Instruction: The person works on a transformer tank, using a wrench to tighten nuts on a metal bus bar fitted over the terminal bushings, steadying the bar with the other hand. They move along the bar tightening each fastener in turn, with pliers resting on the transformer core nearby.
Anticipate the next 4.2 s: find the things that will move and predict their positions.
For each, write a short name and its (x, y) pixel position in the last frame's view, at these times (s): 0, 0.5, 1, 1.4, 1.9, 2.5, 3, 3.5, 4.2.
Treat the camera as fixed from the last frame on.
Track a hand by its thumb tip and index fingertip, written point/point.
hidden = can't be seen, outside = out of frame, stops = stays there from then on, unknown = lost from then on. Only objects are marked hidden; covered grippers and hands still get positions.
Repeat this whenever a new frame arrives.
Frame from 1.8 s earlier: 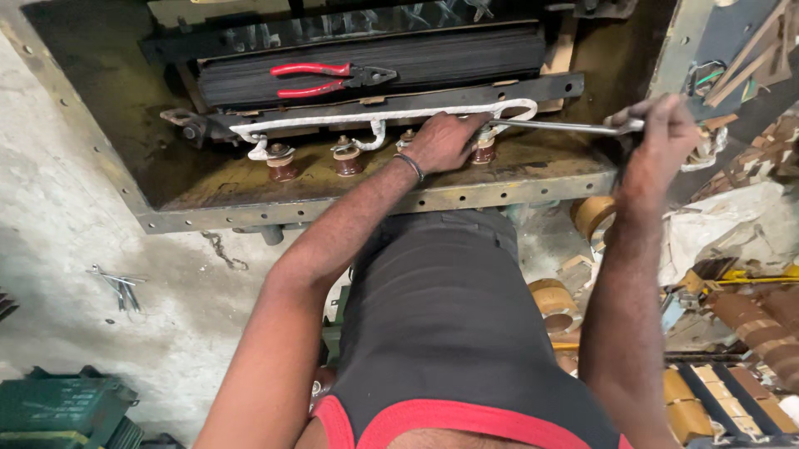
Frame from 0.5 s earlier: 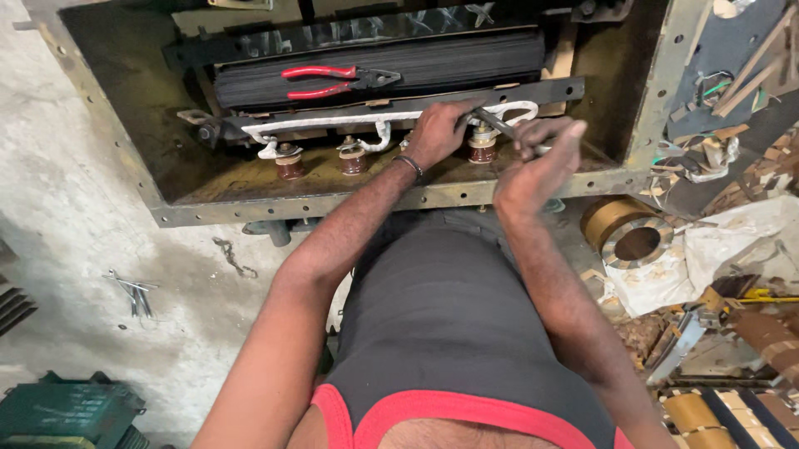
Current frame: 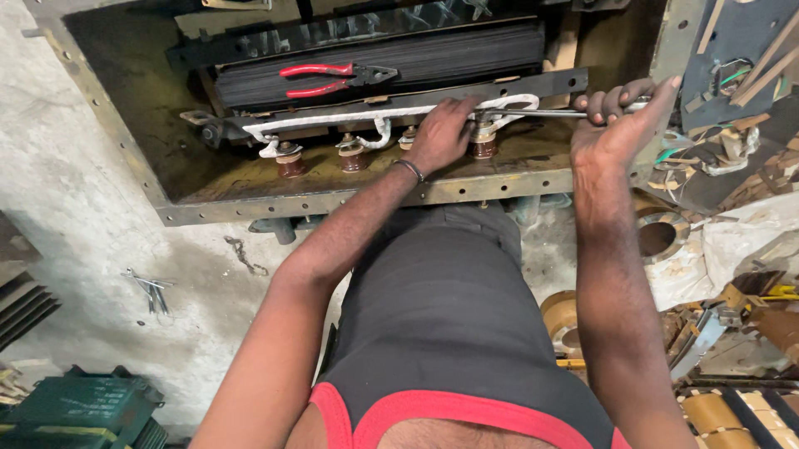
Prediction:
long steel ring wrench: (562, 114) (566, 97) (559, 109) (562, 115) (553, 129) (508, 134) (556, 119) (562, 103) (562, 122)
left hand: (467, 128)/(476, 102) (463, 146)/(481, 112) (463, 149)/(473, 117) (467, 145)/(481, 112) (477, 150)/(496, 116) (473, 151)/(493, 116) (468, 137)/(487, 104) (464, 154)/(481, 107) (469, 157)/(490, 112)
right hand: (686, 84)/(633, 104) (687, 55)/(632, 57) (657, 88)/(624, 81) (672, 85)/(613, 103) (660, 101)/(621, 134) (580, 115)/(546, 144) (654, 87)/(616, 120) (667, 56)/(622, 87) (670, 93)/(630, 116)

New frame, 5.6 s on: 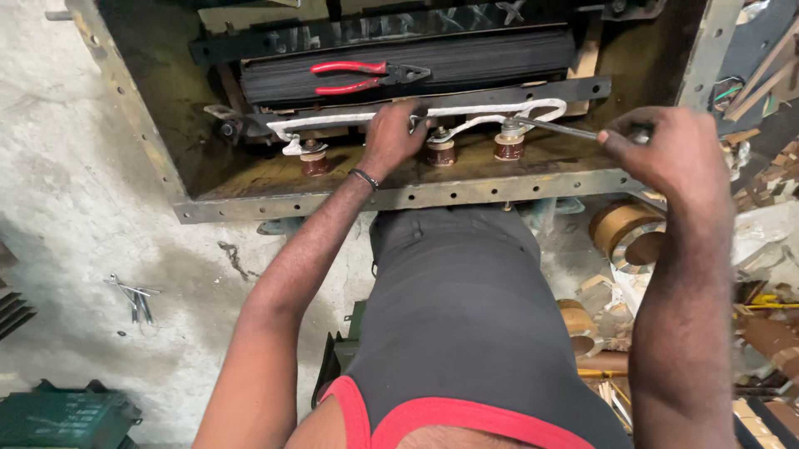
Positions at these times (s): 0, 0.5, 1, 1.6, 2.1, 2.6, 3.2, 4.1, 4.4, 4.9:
long steel ring wrench: (579, 132) (604, 77) (612, 205) (497, 115) (508, 97) (517, 110) (481, 118) (525, 104) (524, 100) (385, 140)
left hand: (427, 124)/(423, 105) (444, 120)/(430, 116) (430, 113)/(430, 109) (431, 102)/(444, 77) (433, 129)/(445, 112) (433, 130)/(447, 114) (432, 115)/(438, 97) (431, 130)/(448, 119) (438, 135)/(447, 121) (438, 132)/(443, 109)
right hand: (602, 136)/(622, 126) (634, 123)/(647, 109) (591, 255)/(584, 243) (541, 139)/(540, 119) (552, 103)/(547, 82) (574, 88)/(570, 88) (501, 114)/(510, 112) (581, 80)/(579, 80) (576, 78)/(572, 74) (400, 153)/(396, 127)

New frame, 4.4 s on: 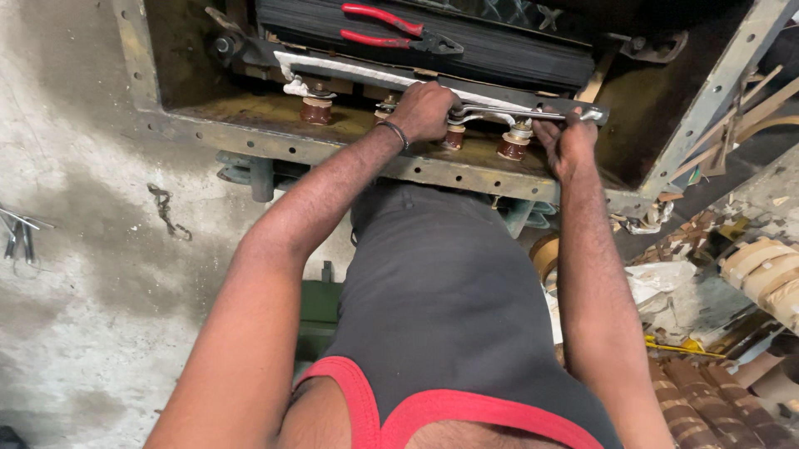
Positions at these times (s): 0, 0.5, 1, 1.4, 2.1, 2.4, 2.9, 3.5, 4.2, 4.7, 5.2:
long steel ring wrench: (527, 114) (407, 106) (537, 114) (532, 113) (487, 122) (512, 95) (535, 115) (531, 114) (539, 111) (529, 120) (485, 116)
left hand: (443, 123)/(455, 111) (448, 119)/(458, 97) (449, 109)/(463, 98) (443, 119)/(458, 108) (451, 110)/(466, 99) (450, 98)/(460, 85) (441, 104)/(459, 98) (450, 116)/(458, 104) (457, 105)/(463, 100) (447, 118)/(457, 108) (453, 108)/(466, 95)
right hand: (579, 105)/(574, 101) (417, 125)/(424, 95) (585, 109)/(581, 108) (585, 101)/(571, 104) (478, 128)/(488, 118) (526, 93)/(539, 81) (582, 113)/(590, 98) (543, 110)/(559, 96) (571, 103)/(584, 93) (554, 111)/(565, 105) (479, 118)/(496, 107)

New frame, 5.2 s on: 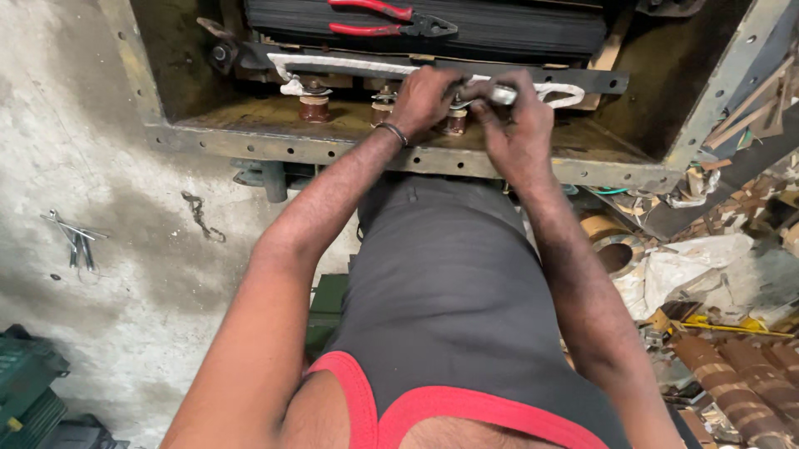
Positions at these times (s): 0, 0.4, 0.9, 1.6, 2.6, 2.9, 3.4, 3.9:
long steel ring wrench: (484, 95) (548, 87) (398, 105) (552, 96) (439, 103) (499, 81) (545, 86) (525, 101)
left hand: (457, 89)/(469, 75) (452, 96)/(474, 81) (457, 96)/(462, 88) (471, 90)/(474, 83) (462, 103)/(469, 71) (458, 83)/(463, 74) (453, 94)/(459, 87) (458, 104)/(464, 80)
right hand: (479, 98)/(495, 84) (592, 73)/(606, 60) (409, 110)/(412, 87) (596, 91)/(612, 81) (445, 108)/(461, 81) (500, 83)/(524, 70) (600, 67)/(618, 54) (541, 86)/(569, 70)

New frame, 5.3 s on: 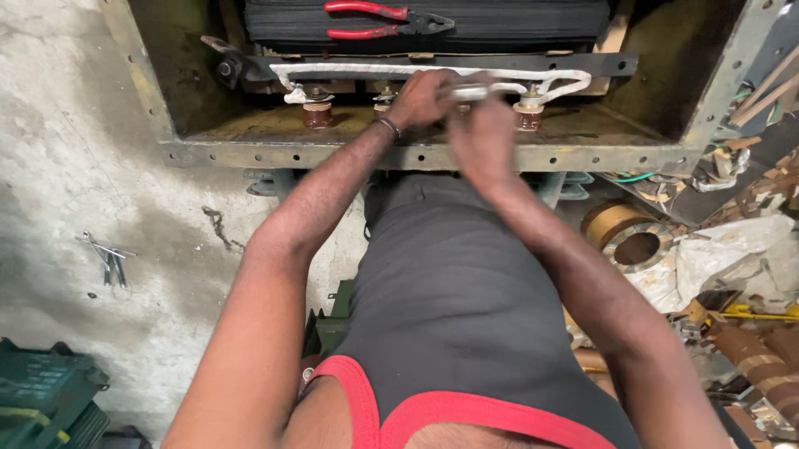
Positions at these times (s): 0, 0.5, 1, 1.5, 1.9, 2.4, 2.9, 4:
long steel ring wrench: (464, 92) (539, 73) (542, 81) (465, 78) (542, 73) (545, 69) (449, 100) (546, 76)
left hand: (455, 98)/(463, 84) (460, 84)/(471, 75) (450, 97)/(463, 82) (456, 88)/(460, 64) (458, 81)/(470, 72) (455, 101)/(464, 82) (464, 103)/(467, 80) (453, 98)/(465, 81)
right hand: (459, 105)/(463, 82) (554, 65)/(566, 58) (581, 65)/(588, 59) (459, 88)/(467, 69) (571, 65)/(582, 55) (588, 43)/(600, 30) (437, 114)/(450, 91) (621, 47)/(612, 38)

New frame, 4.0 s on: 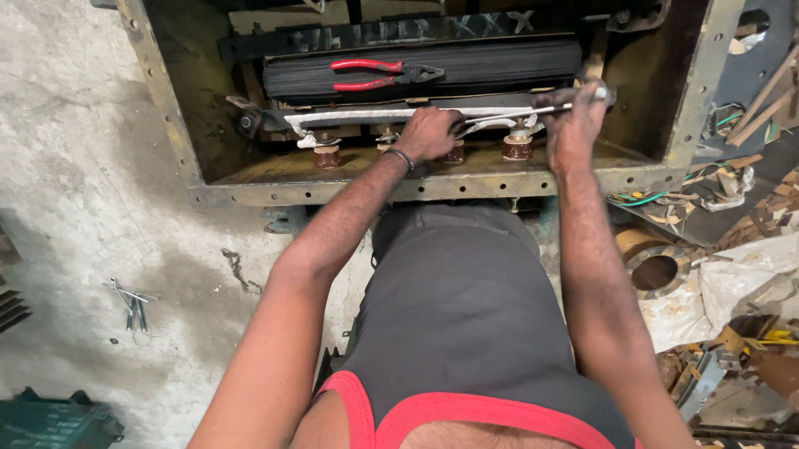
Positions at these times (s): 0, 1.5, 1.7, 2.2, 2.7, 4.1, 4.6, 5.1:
long steel ring wrench: (531, 112) (400, 135) (393, 122) (515, 110) (517, 108) (518, 135) (447, 123) (511, 116)
left hand: (449, 136)/(459, 121) (434, 117)/(448, 102) (424, 113)/(426, 89) (441, 116)/(455, 101) (438, 141)/(455, 119) (465, 122)/(469, 121) (461, 116)/(470, 122) (469, 116)/(470, 120)
right hand: (594, 83)/(587, 76) (344, 157)/(351, 139) (356, 147)/(366, 132) (576, 61)/(564, 91) (605, 36)/(583, 64) (590, 114)/(579, 111) (434, 110)/(441, 119) (588, 76)/(559, 89)

